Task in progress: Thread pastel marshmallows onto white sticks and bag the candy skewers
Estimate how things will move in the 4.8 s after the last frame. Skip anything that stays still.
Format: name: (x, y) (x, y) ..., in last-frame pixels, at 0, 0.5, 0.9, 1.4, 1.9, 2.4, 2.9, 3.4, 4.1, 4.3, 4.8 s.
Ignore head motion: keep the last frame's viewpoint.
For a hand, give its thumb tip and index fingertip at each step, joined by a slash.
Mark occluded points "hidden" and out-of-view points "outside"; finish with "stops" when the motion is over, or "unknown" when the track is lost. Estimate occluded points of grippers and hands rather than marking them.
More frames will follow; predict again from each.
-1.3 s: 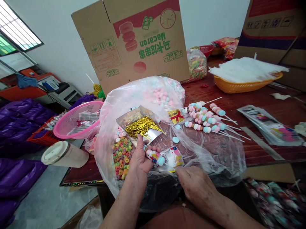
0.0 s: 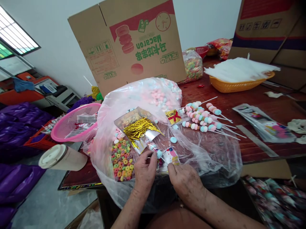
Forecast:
pastel marshmallow skewer: (153, 148) (151, 150) (145, 150) (148, 148) (143, 150) (145, 145) (133, 153) (139, 153) (144, 145) (151, 145) (153, 145)
clear printed candy bag: (150, 145) (148, 147) (143, 149) (146, 146) (142, 148) (142, 145) (133, 153) (139, 153) (144, 145) (151, 145) (153, 145)
left hand: (157, 155)/(156, 154) (154, 159)/(155, 157) (155, 164)/(157, 162) (150, 162)/(152, 160) (149, 161)/(151, 160) (134, 148)/(139, 149) (129, 140)/(137, 142) (134, 139)/(145, 145) (154, 160)/(151, 149) (158, 163)/(156, 153) (157, 157)/(151, 148)
right hand: (176, 168)/(172, 173) (174, 170)/(169, 176) (172, 171)/(167, 176) (164, 166)/(159, 163) (162, 172)/(152, 160) (160, 153)/(155, 148) (159, 165)/(156, 156) (152, 163)/(154, 163) (161, 158)/(158, 162) (159, 158)/(157, 162) (162, 163)/(160, 168)

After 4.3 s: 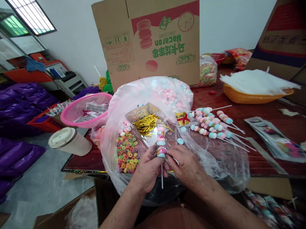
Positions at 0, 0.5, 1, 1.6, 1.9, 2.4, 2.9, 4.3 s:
pastel marshmallow skewer: (161, 141) (163, 141) (174, 145) (170, 145) (161, 145) (180, 160) (178, 160) (175, 167)
clear printed candy bag: (161, 141) (163, 141) (174, 145) (170, 145) (161, 145) (181, 160) (179, 160) (179, 164)
left hand: (168, 159)/(166, 149) (167, 153)/(161, 144) (169, 156)/(167, 152) (168, 155)/(163, 158) (168, 160)/(167, 162) (174, 166)/(177, 154) (179, 171)/(177, 160) (179, 161)/(181, 166)
right hand: (169, 155)/(165, 158) (170, 160)/(168, 165) (175, 158)/(174, 164) (172, 160)/(170, 153) (172, 161)/(166, 160) (193, 154)/(188, 157) (197, 161)/(190, 149) (196, 169)/(190, 160)

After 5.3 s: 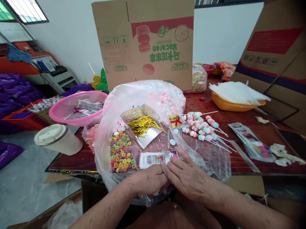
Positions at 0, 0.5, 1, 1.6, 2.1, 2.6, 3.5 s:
pastel marshmallow skewer: (150, 197) (139, 181) (130, 168) (139, 166) (141, 165) (139, 165) (148, 167)
clear printed candy bag: (150, 197) (139, 181) (130, 168) (139, 166) (141, 165) (139, 165) (148, 167)
gold twist tie: hidden hidden hidden hidden hidden (150, 119) (146, 150)
left hand: (168, 177)/(169, 187) (147, 172)/(152, 166) (131, 151)/(133, 154) (140, 149)/(140, 152) (142, 148)/(143, 152) (139, 147)/(139, 150) (151, 151)/(152, 155)
right hand: (172, 177)/(163, 172) (152, 172)/(157, 179) (145, 125)/(146, 128) (152, 125)/(149, 126) (156, 126)/(153, 128) (153, 123)/(152, 126) (151, 152)/(150, 154)

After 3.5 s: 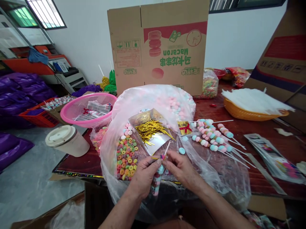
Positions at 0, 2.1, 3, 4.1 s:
pastel marshmallow skewer: (209, 146) (209, 146) (209, 146) (203, 158)
clear printed candy bag: hidden (175, 164) (194, 149) (176, 148)
left hand: (162, 160)/(162, 164) (175, 163)/(171, 160) (194, 152)/(190, 156) (168, 145)/(172, 146)
right hand: (162, 162)/(161, 164) outside/(296, 222) (198, 150)/(200, 155) (246, 169)/(230, 161)

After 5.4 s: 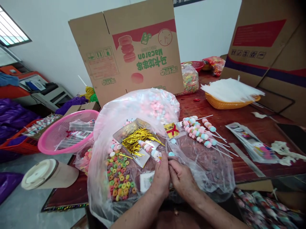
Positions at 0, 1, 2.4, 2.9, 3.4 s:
pastel marshmallow skewer: (151, 151) (154, 190) (141, 203) (142, 190) (143, 180)
clear printed candy bag: (151, 151) (153, 190) (139, 204) (139, 191) (140, 181)
left hand: (167, 153)/(178, 160) (155, 163)/(159, 166) (157, 184)/(151, 191) (144, 176)/(149, 175) (141, 161)/(144, 162)
right hand: (169, 165)/(165, 171) (155, 167)/(156, 175) (160, 181)/(150, 178) (150, 163)/(153, 173) (156, 150)/(159, 155)

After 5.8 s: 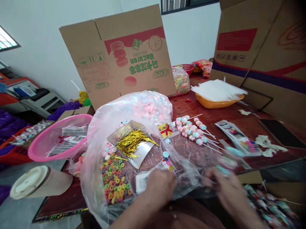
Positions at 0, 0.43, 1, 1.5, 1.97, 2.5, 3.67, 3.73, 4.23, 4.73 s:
pastel marshmallow skewer: (199, 123) (199, 123) (199, 123) (199, 123) (199, 123) (203, 123) (192, 162) (191, 163) (188, 161) hidden
clear printed candy bag: (149, 178) (149, 178) (165, 165) (163, 161) (163, 155) (161, 157) (162, 162) (163, 163) (164, 162) (167, 168)
left hand: (176, 178)/(174, 183) (166, 158)/(165, 160) (166, 160)/(170, 161) (167, 163)/(166, 165) (159, 158)/(162, 157) (154, 162)/(160, 158) (156, 163)/(161, 158) (157, 163)/(163, 158) (159, 162)/(164, 158) (173, 178)/(170, 158)

